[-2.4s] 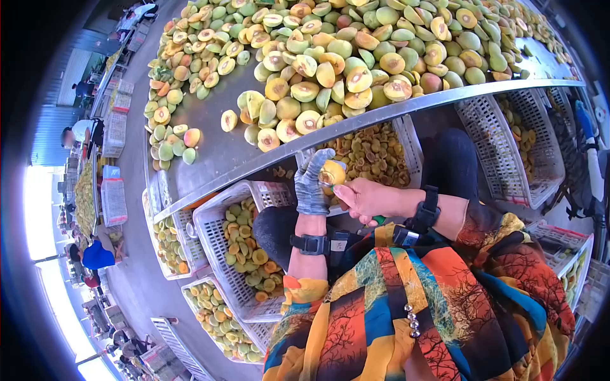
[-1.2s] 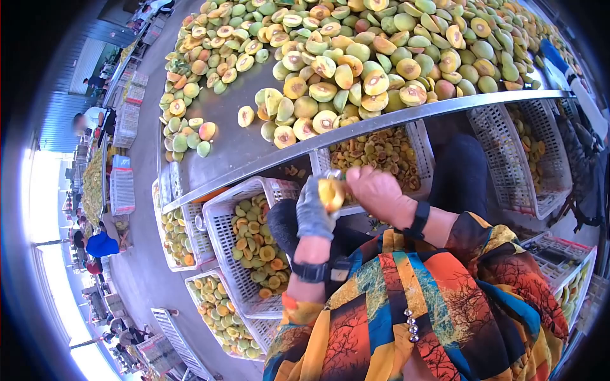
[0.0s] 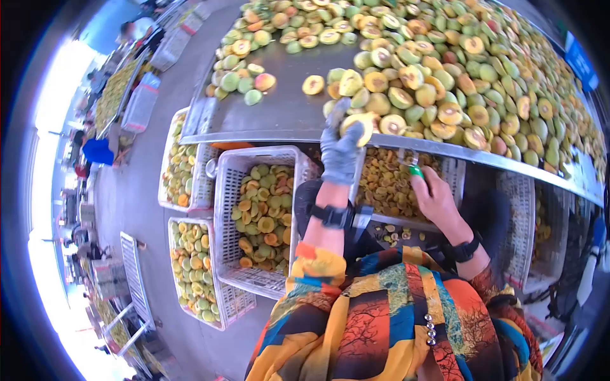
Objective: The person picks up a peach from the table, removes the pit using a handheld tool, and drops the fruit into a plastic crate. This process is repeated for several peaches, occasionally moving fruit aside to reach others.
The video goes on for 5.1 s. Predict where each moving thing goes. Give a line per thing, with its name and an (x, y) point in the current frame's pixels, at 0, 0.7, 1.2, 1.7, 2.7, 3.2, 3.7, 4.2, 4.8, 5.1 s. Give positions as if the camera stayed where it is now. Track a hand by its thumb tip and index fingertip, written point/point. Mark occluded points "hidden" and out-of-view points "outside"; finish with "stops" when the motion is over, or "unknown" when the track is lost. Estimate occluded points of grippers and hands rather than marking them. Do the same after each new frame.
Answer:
green-handled pitting tool: (416, 170) (399, 182) (399, 181) (399, 192) (397, 212) (402, 182) (422, 180) (435, 183) (415, 156) (396, 172)
yellow peach half: (357, 129) (392, 170) (391, 170) (402, 180) (394, 182) (387, 181) (297, 204) hidden hidden hidden
yellow peach half: (372, 122) (372, 122) (372, 122) (372, 122) (372, 122) (372, 122) (372, 122) (373, 117) (394, 149) (379, 160)
left hand: (360, 124)/(349, 106) (376, 150)/(386, 148) (373, 146)/(384, 147) (399, 155)/(402, 157) (385, 155)/(399, 165) (373, 151)/(384, 162) (297, 190)/(292, 171) (379, 122)/(367, 109) (379, 140)/(384, 130) (357, 136)/(377, 143)
right hand: (416, 178)/(419, 175) (400, 188)/(408, 192) (399, 188)/(406, 191) (400, 197)/(400, 201) (394, 196)/(391, 220) (403, 187)/(408, 190) (421, 185)/(429, 186) (427, 189)/(434, 186) (401, 152)/(394, 153) (398, 175)/(395, 181)

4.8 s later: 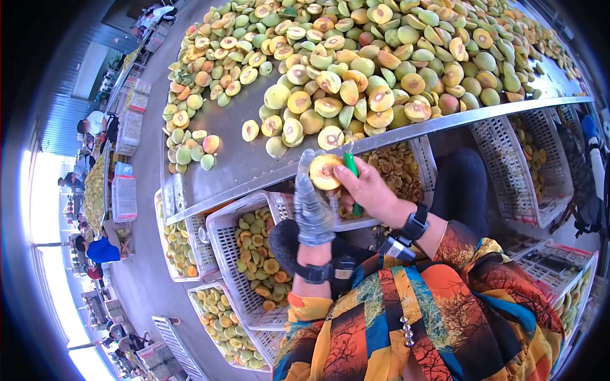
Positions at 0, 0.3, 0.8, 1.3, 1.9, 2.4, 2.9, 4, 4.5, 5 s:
green-handled pitting tool: (351, 168) (341, 189) (347, 195) (341, 200) (349, 217) (360, 211) (393, 189) (375, 179) (341, 184) (342, 195)
yellow peach half: (326, 171) (320, 185) (334, 187) (330, 192) (330, 192) (342, 186) (322, 195) hidden hidden hidden
yellow-green peach half: (293, 130) (293, 130) (293, 130) (293, 130) (293, 130) (293, 130) (293, 130) (293, 130) (326, 181) (319, 201)
left hand: (303, 174)/(312, 156) (290, 173)/(314, 168) (311, 165)/(331, 166) (310, 169)/(328, 170) (309, 162)/(335, 173) (318, 160)/(340, 163) (291, 177)/(317, 174) (270, 172)/(244, 145) (319, 166)/(313, 153) (291, 193)/(316, 178)
right hand: (333, 172)/(330, 173) (343, 192)/(345, 196) (345, 199)/(351, 202) (339, 201)/(348, 211) (338, 201)/(344, 225) (355, 196)/(356, 219) (386, 191)/(397, 190) (373, 189)/(382, 178) (335, 207)/(332, 167) (335, 202)/(337, 195)

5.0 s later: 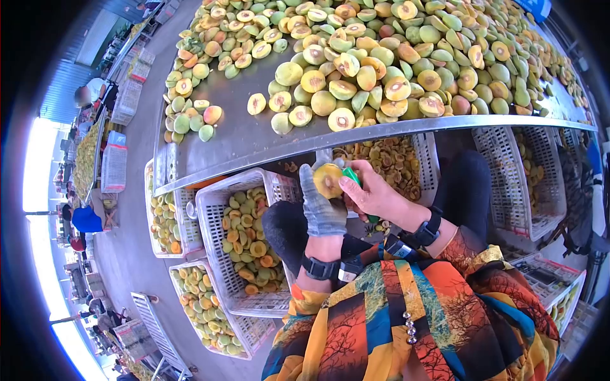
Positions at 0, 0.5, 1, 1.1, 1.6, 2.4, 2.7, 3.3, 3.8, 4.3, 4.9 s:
green-handled pitting tool: (352, 177) (351, 187) (350, 191) (351, 186) (348, 197) (369, 210) (363, 211) (352, 233) (371, 175) (347, 184) (387, 168)
yellow-green peach half: (328, 180) (337, 179) (337, 184) (339, 180) (340, 190) (348, 186) (347, 187) (356, 182) (349, 183) (336, 191) hidden
left hand: (298, 168)/(324, 157) (315, 162)/(332, 156) (322, 159)/(334, 159) (320, 159)/(331, 154) (338, 160)/(349, 170) (345, 163)/(353, 168) (331, 162)/(349, 171) (338, 163)/(357, 165) (330, 159)/(348, 165) (324, 178)/(323, 170) (246, 177)/(231, 164)
right hand: (344, 183)/(345, 177) (352, 191)/(358, 193) (351, 198)/(359, 196) (353, 193)/(361, 192) (348, 202)/(355, 205) (353, 197)/(361, 214) (353, 196)/(357, 219) (348, 210)/(348, 242) (373, 180)/(379, 186) (348, 194)/(361, 190) (384, 177)/(389, 171)

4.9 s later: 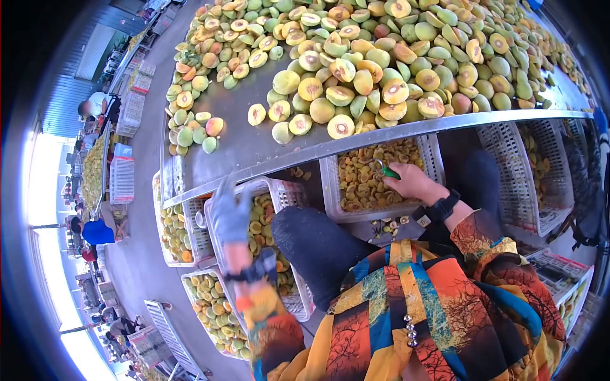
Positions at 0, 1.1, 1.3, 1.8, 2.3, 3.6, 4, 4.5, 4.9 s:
green-handled pitting tool: (389, 171) (349, 181) (348, 189) (348, 203) (377, 189) (394, 178) (353, 173) (353, 181) (358, 188)
pale green peach half: (300, 125) (324, 188) (331, 184) (339, 199) (322, 187) hidden hidden hidden hidden
pale yellow-green peach half: (282, 132) (282, 132) (282, 132) (282, 132) (282, 132) (287, 126) (336, 182) (333, 178) (351, 178)
left hand: (249, 189)/(234, 177) (296, 168)/(322, 168) (306, 167)/(327, 164) (329, 165)/(346, 180) (296, 166)/(326, 168) (297, 126)/(286, 119) (318, 156)/(343, 161) (306, 165)/(327, 157) (332, 163)/(343, 156)
right hand: (387, 182)/(392, 175) (350, 188)/(356, 181) (351, 194)/(359, 193) (350, 205)/(356, 219) (370, 179)/(371, 196) (389, 189)/(392, 174) (342, 189)/(342, 162) (357, 183)/(361, 190) (361, 191)/(359, 199)

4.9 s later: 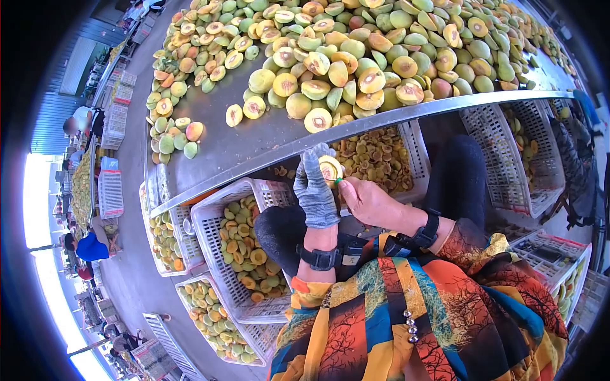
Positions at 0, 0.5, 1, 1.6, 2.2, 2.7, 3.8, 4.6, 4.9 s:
green-handled pitting tool: (338, 181) (331, 182) (334, 183) (342, 208) (340, 208) (361, 172) (388, 169) (333, 187) (339, 190)
pale yellow-green peach half: (330, 170) (320, 175) (328, 170) (323, 182) (327, 179) (327, 184) hidden hidden hidden
yellow peach half: (318, 120) (318, 120) (318, 120) (318, 120) (318, 120) (318, 120) (320, 118) (318, 184) (327, 184)
left hand: (309, 157)/(320, 149) (298, 154)/(313, 152) (308, 150)/(320, 149) (303, 158)/(322, 162) (311, 153)/(329, 156) (306, 159)/(323, 164) (324, 118)/(309, 106) (290, 169)/(311, 160) (302, 168)/(320, 160)
right hand: (340, 183)/(340, 192) (334, 185)/(337, 188) (334, 184)/(337, 202) (332, 190)/(334, 216) (334, 193)/(339, 220) (360, 177)/(364, 185) (385, 180)/(394, 172) (334, 193)/(341, 199) (338, 192)/(342, 202)

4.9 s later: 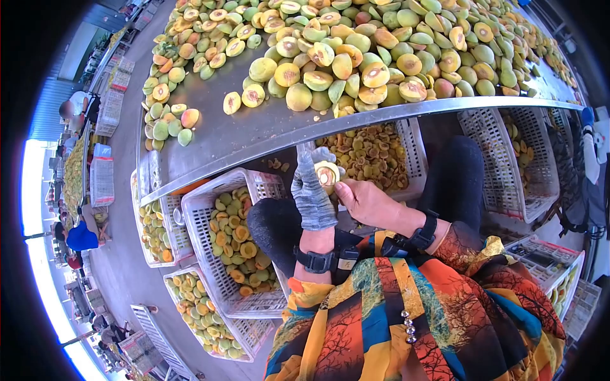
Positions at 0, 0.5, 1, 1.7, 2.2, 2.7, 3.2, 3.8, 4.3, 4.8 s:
green-handled pitting tool: (338, 183) (337, 185) (338, 161) (340, 171) (335, 187) (346, 216) (348, 214) (370, 174) (335, 180) (368, 163)
yellow peach half: (326, 176) (318, 188) (314, 168) (326, 162) (324, 180) (325, 191) (326, 188) (312, 184) (322, 186) hidden
left hand: (302, 158)/(320, 151) (297, 151)/(327, 163) (281, 154)/(311, 143) (296, 150)/(321, 139) (319, 155)/(333, 156) (312, 161)/(333, 176) (301, 154)/(329, 164) (285, 162)/(309, 165) (303, 163)/(313, 165) (208, 182)/(187, 171)
right hand: (337, 185)/(340, 195) (336, 192)/(345, 193) (319, 167)/(327, 164) (338, 178)/(346, 179) (336, 194)/(344, 198) (332, 203)/(341, 225) (332, 203)/(339, 225) (361, 167)/(359, 189) (338, 183)/(346, 186) (367, 171)/(374, 162)

